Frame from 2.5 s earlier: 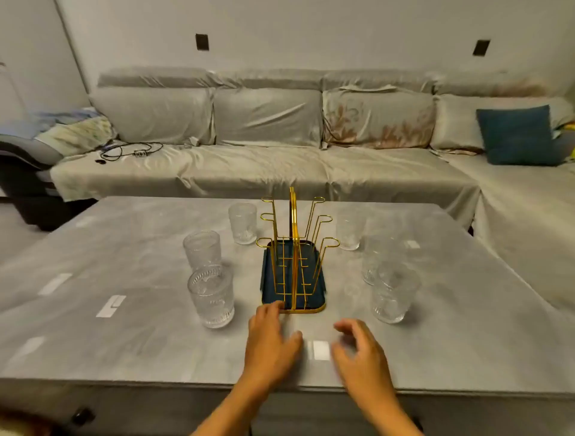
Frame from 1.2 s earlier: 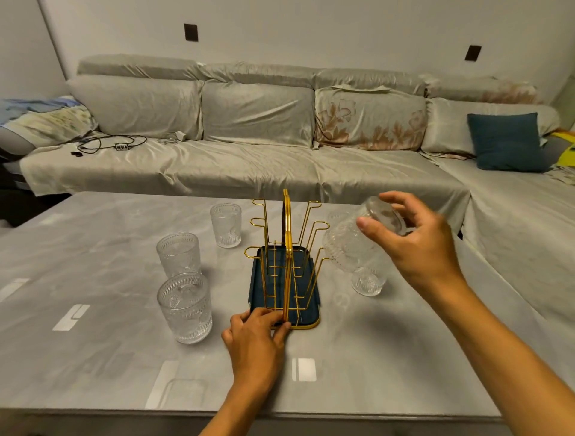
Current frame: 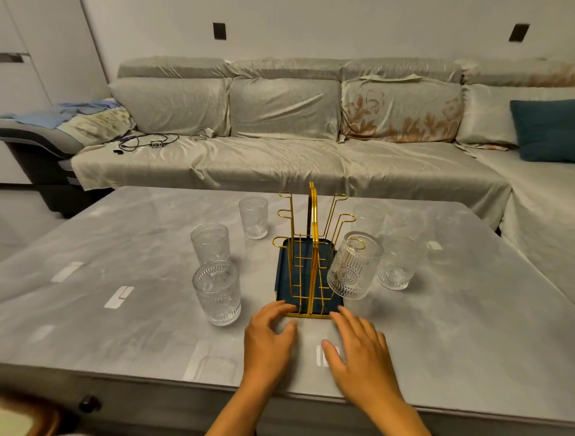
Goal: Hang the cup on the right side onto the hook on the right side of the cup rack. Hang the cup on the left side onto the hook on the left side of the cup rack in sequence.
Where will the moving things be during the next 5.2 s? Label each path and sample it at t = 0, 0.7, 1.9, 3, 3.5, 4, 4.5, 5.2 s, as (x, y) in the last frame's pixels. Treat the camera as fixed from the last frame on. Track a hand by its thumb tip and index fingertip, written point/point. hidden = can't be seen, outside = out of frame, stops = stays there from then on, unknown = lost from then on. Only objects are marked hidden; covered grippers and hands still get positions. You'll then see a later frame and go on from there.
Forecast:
clear ribbed glass cup: (218, 293) (219, 291) (280, 248) (274, 261) stops
clear ribbed glass cup: (211, 245) (211, 245) (211, 245) (216, 249) (233, 172) (260, 177) (279, 210) (282, 225)
left hand: (287, 319)/(291, 306) (243, 310)/(214, 284) (300, 246)/(284, 210) (230, 255)/(208, 240) (248, 165)/(238, 163) (276, 173)/(250, 155) (296, 208)/(285, 179) (298, 229)/(291, 200)
right hand: (324, 335)/(330, 305) (317, 334)/(326, 301) (316, 334)/(326, 300) (313, 336)/(326, 299) (312, 335)/(325, 299) (311, 335)/(325, 297) (308, 365)/(323, 331) (308, 366)/(323, 328)

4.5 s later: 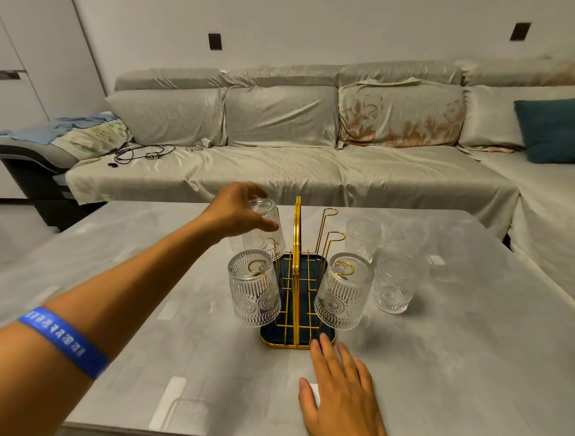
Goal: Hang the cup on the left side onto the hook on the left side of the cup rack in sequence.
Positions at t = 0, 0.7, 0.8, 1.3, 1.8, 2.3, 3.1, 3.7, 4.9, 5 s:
clear ribbed glass cup: (263, 228) (268, 244) stops
clear ribbed glass cup: (237, 232) (237, 232) (237, 232) (237, 232) (239, 227) (205, 170) (269, 204) (272, 216) (265, 219) (265, 219)
left hand: (278, 227)/(267, 195) (282, 250)/(275, 217) (286, 242)/(277, 218) (241, 256)/(222, 238) (248, 236)/(234, 231) (222, 171)/(196, 157) (277, 215)/(266, 186) (282, 225)/(273, 206) (216, 255)/(254, 235) (215, 261)/(251, 236)
right hand: (294, 407)/(311, 365) (294, 408)/(312, 361) (294, 403)/(312, 360) (303, 360)/(313, 357) (298, 360)/(317, 339) (298, 354)/(312, 357) (304, 356)/(315, 367) (304, 359)/(312, 380) (296, 374)/(310, 330) (298, 373)/(312, 329)

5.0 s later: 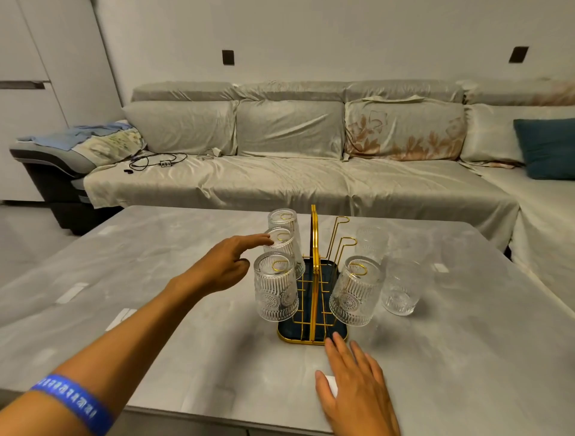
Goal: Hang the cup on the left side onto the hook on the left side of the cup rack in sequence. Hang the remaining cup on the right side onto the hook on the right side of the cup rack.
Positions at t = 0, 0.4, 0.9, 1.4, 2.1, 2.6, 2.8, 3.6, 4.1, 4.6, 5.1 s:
clear ribbed glass cup: (402, 288) (402, 288) (402, 288) (402, 288) (416, 254) (372, 221) (359, 238) (348, 256) stops
clear ribbed glass cup: (371, 245) (371, 245) (371, 245) (371, 245) (371, 245) (371, 245) (371, 245) (371, 245) (371, 245) (373, 244) (386, 184)
left hand: (240, 261)/(273, 239) (238, 269)/(267, 237) (239, 299)/(239, 263) (298, 346)/(277, 305) (256, 337)/(247, 308) (244, 334)/(232, 304) (243, 333)/(231, 304) (244, 336)/(231, 306) (247, 311)/(239, 287) stops
right hand: (315, 365)/(326, 326) (316, 365)/(327, 327) (318, 368)/(325, 331) (390, 308)/(429, 286) (418, 249)/(440, 236) (356, 212)/(371, 197) (343, 224)/(357, 208) (335, 247)/(347, 227) (372, 256)/(389, 245) (361, 260)/(375, 247) (383, 165)/(406, 162)

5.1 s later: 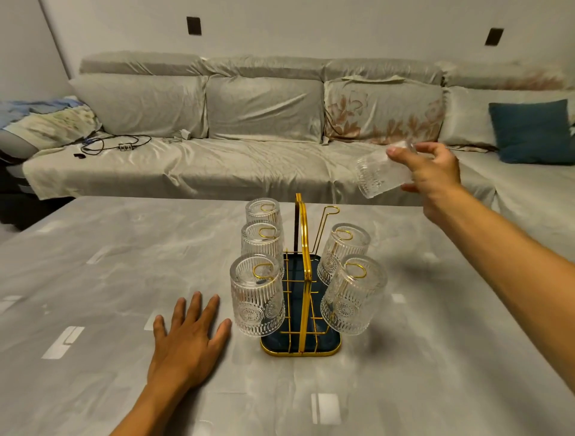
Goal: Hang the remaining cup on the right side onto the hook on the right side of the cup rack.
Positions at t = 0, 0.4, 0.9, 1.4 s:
clear ribbed glass cup: (386, 169) (344, 186) (331, 211) (328, 223)
right hand: (383, 146)/(406, 143) (330, 170)/(354, 156) (318, 204)/(336, 187) (316, 219)/(332, 201)

